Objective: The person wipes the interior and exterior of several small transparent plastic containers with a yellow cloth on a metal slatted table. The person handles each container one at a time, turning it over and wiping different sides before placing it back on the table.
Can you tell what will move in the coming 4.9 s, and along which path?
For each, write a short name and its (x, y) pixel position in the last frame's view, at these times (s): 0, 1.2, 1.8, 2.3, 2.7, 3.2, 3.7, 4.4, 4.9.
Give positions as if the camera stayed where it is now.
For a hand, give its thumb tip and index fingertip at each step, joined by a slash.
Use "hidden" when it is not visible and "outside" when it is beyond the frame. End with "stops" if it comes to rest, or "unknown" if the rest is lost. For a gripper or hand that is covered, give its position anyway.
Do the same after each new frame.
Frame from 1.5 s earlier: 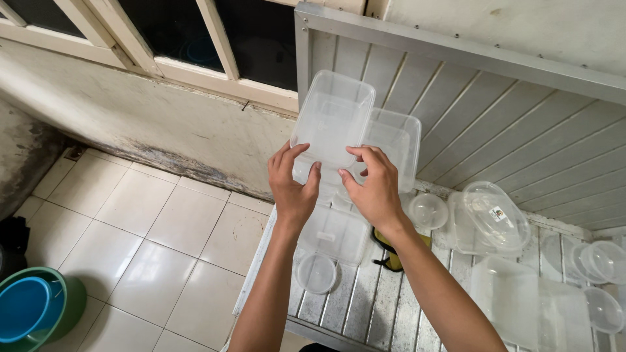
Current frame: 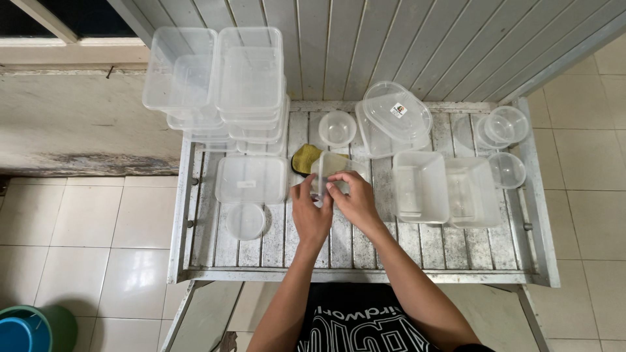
small clear rectangular container: (333, 176) (346, 183) (344, 187) (343, 199) (342, 186) stops
small clear rectangular lid: (322, 174) (343, 171) (359, 170) (381, 154) (368, 153) (361, 144) (365, 144) (334, 181) (339, 186)
yellow cloth with black edge: (311, 159) (311, 159) (311, 159) (311, 159) (311, 159) (327, 174) (319, 153) (317, 174) (326, 183)
left hand: (328, 191)/(314, 175) (347, 206)/(333, 159) (323, 186)/(316, 166) (314, 202)/(309, 182) (311, 179)/(307, 166) (312, 161)/(316, 153) (307, 151)/(306, 150) (328, 193)/(321, 186) (350, 206)/(345, 181)
right hand: (330, 186)/(332, 181) (352, 191)/(353, 189) (367, 185)/(370, 184) (400, 157)/(404, 159) (399, 162)/(399, 163) (398, 161)/(397, 160) (397, 166)/(396, 165) (360, 193)/(359, 194) (359, 197)/(359, 188)

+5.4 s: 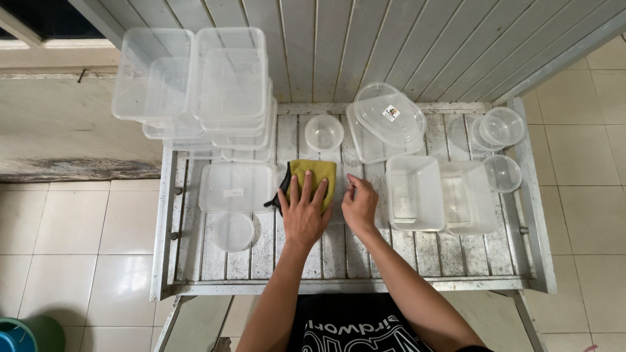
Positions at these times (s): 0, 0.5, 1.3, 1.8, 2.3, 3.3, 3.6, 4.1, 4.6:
yellow cloth with black edge: (309, 183) (311, 176) (323, 174) (296, 179) (315, 177) (299, 175) (307, 174) (299, 176) (321, 174)
left hand: (333, 205)/(325, 179) (327, 196)/(324, 174) (342, 197)/(342, 172) (322, 182)/(306, 158) (336, 196)/(332, 168) (321, 187)/(313, 163) (330, 186)/(323, 163) (325, 190)/(312, 162) (341, 187)/(342, 162)

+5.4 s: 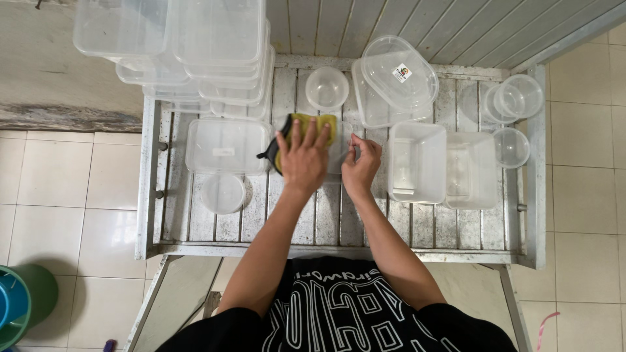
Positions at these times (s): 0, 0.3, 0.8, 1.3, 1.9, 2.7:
yellow cloth with black edge: (306, 139) (317, 143) (273, 129) (319, 143) (292, 139) (292, 144)
left hand: (325, 148)/(327, 123) (333, 168)/(338, 138) (270, 133)/(267, 113) (337, 161)/(342, 134) (316, 153)/(307, 126) (313, 163)/(309, 132)

